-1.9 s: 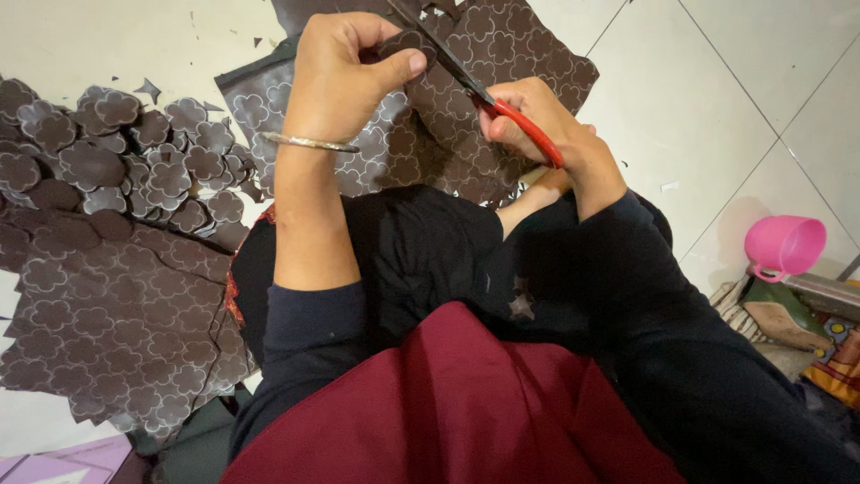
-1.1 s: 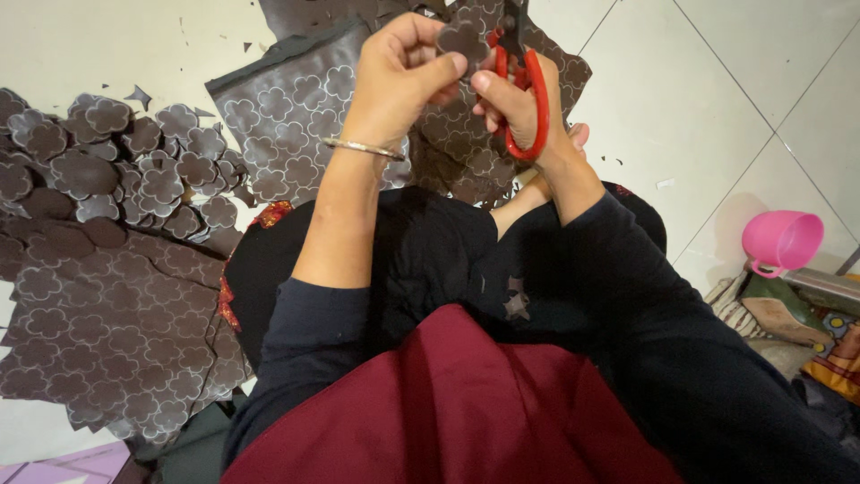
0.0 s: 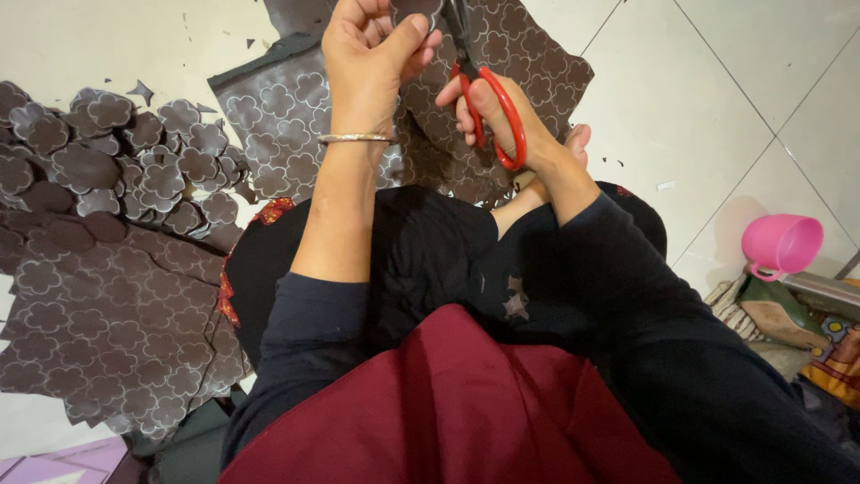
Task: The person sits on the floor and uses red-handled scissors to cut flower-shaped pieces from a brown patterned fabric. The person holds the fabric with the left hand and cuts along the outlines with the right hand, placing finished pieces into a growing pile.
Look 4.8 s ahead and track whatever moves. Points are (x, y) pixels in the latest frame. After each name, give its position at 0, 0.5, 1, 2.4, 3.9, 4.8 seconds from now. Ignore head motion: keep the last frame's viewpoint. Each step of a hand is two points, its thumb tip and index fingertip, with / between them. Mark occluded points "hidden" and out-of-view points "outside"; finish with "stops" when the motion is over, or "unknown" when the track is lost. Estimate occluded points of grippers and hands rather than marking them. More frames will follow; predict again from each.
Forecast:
red-handled scissors: (476, 78) (472, 80) (474, 77) (518, 50) (525, 20) (607, 23)
brown flower-patterned fabric sheet: (296, 114) (296, 114) (296, 114) (296, 114) (399, 53) (438, 37)
left hand: (416, 16)/(398, 4) (421, 20)/(405, 7) (425, 21)/(409, 8) (80, 135)/(6, 151) (348, 65)/outside (390, 83)/(388, 61)
right hand: (484, 82)/(447, 104) (486, 87)/(445, 111) (487, 81)/(442, 111) (565, 15)/(478, 63) (480, 33)/(506, 47) (549, 9)/(579, 15)

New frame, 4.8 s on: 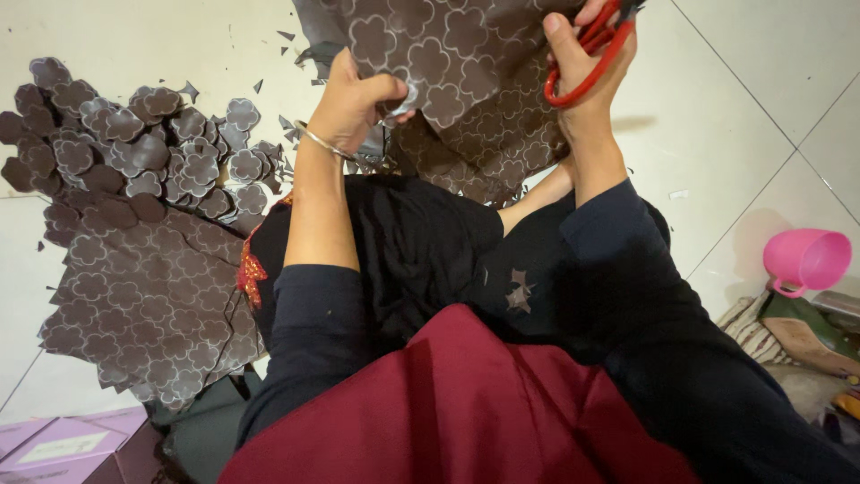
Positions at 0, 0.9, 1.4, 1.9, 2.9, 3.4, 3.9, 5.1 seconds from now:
red-handled scissors: (607, 30) (571, 33) (546, 51) (592, 41) (463, 107) stops
brown flower-patterned fabric sheet: (450, 43) (417, 23) (436, 40) (471, 56) (350, 29) (369, 34) (379, 34) (386, 41)
left hand: (404, 83)/(403, 64) (378, 46)/(377, 36) (466, 96)/(431, 123) (435, 76)/(441, 62) (360, 10)/(373, 18) (395, 30)/(397, 27) (409, 37)/(406, 26) (417, 49)/(408, 32)
right hand: (553, 17)/(581, 23) (558, 22)/(549, 1) (494, 65)/(519, 53) (543, 47)/(573, 39) (447, 122)/(455, 130) (448, 115)/(453, 130) (455, 108)/(461, 135) (476, 106)/(470, 142)

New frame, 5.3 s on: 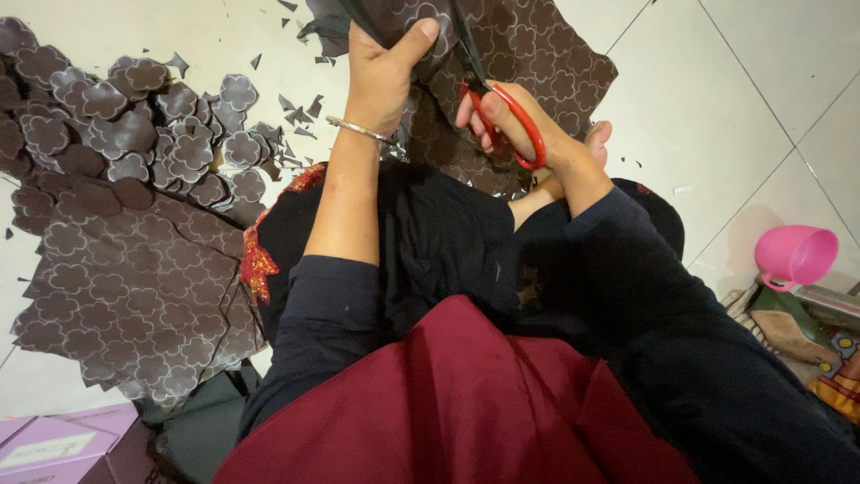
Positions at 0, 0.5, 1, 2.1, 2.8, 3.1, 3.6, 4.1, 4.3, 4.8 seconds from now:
red-handled scissors: (484, 89) (482, 90) (486, 90) (487, 88) (488, 87) (491, 85) (531, 65) (564, 65) (559, 68) (533, 59)
brown flower-patterned fabric sheet: (399, 19) (393, 17) (389, 16) (408, 22) (386, 22) (400, 19) (460, 26) (455, 38) (450, 34) (330, 35)
left hand: (432, 27)/(427, 12) (424, 23)/(416, 0) (423, 23)/outside (439, 39)/(432, 14) (415, 19)/(414, 2) (375, 10)/outside (454, 39)/(458, 42) (407, 40)/(451, 28) (451, 55)/(463, 53) (405, 8)/(416, 1)
right hand: (493, 99)/(466, 127) (502, 95)/(476, 133) (500, 93)/(496, 135) (507, 94)/(477, 134) (503, 93)/(468, 124) (477, 98)/(468, 107) (493, 69)/(498, 59) (521, 57)/(536, 46) (519, 63)/(534, 53) (511, 50)/(501, 66)

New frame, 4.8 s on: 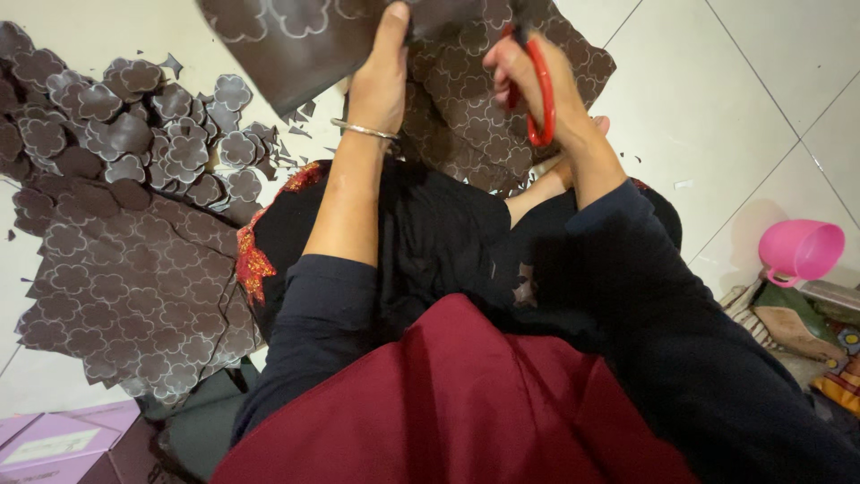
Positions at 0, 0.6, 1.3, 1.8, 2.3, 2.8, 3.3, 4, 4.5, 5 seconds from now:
red-handled scissors: (527, 54) (471, 91) (468, 89) (464, 91) (469, 90) (497, 76) (574, 48) (602, 47) (607, 55) (569, 51)
brown flower-patterned fabric sheet: (322, 34) (308, 45) (322, 52) (320, 53) (322, 55) (232, 37) (456, 53) (497, 40) (486, 46) (419, 21)
left hand: (397, 5)/outside (405, 12)/(413, 8) (417, 21)/(430, 16) (416, 22)/(426, 14) (419, 26)/(429, 17) outside (399, 48)/(397, 52) outside (458, 67)/(456, 18) (413, 15)/(409, 9)
right hand: (503, 46)/(495, 62) (454, 96)/(453, 117) (465, 86)/(461, 124) (475, 89)/(447, 126) (481, 93)/(462, 131) (486, 74)/(486, 110) (527, 31)/(544, 39) (553, 23)/(573, 28) (564, 22)/(580, 22) (526, 25)/(529, 34)

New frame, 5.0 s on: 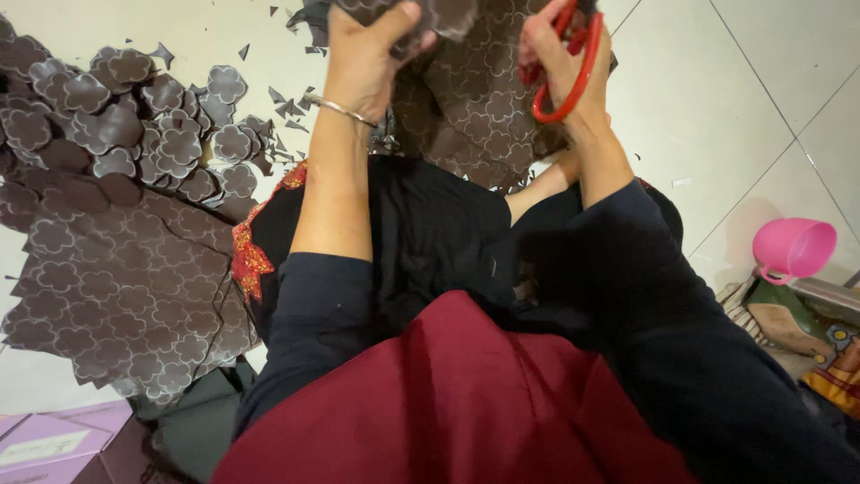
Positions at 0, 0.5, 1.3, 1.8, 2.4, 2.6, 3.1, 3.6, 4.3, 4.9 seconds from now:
red-handled scissors: (572, 47) (479, 96) (466, 96) (467, 95) (473, 94) (473, 93) stops
brown flower-patterned fabric sheet: (419, 13) (368, 13) (397, 22) (402, 23) (404, 25) (403, 26) (413, 27) (424, 31) (430, 35) (443, 35)
left hand: (413, 7)/(409, 0) outside (403, 13)/(397, 13) (419, 26)/(416, 26) (412, 26)/(409, 15) (412, 27)/(409, 16) (409, 28)/(404, 12) (407, 20)/(397, 10) (414, 28)/(409, 7) (425, 34)/(421, 8)
right hand: (530, 20)/(531, 29) (476, 114)/(484, 131) (474, 111)/(463, 136) (488, 104)/(464, 131) (496, 101)/(478, 131) (496, 102)/(484, 132) (504, 101)/(498, 130) (504, 103)/(484, 135) (519, 103)/(499, 136) (518, 104)/(492, 134)

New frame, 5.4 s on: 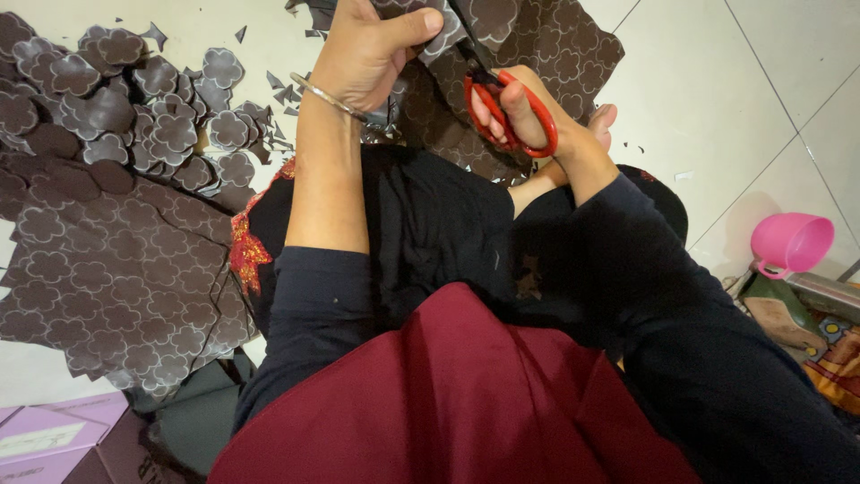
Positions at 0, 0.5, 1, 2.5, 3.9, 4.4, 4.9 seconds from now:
red-handled scissors: (486, 77) (491, 75) (495, 71) (492, 87) stops
brown flower-patterned fabric sheet: (453, 19) (459, 23) (447, 28) (477, 32) (499, 18) stops
left hand: (434, 22)/outside (439, 34)/outside (417, 5)/outside (424, 39)/(423, 3) (429, 47)/outside (434, 49)/outside (434, 51)/outside
right hand: (524, 97)/(491, 123) (536, 95)/(499, 124) (528, 91)/(511, 119) (534, 99)/(502, 137) (554, 86)/(505, 151) (546, 89)/(502, 142) (549, 90)/(496, 148)

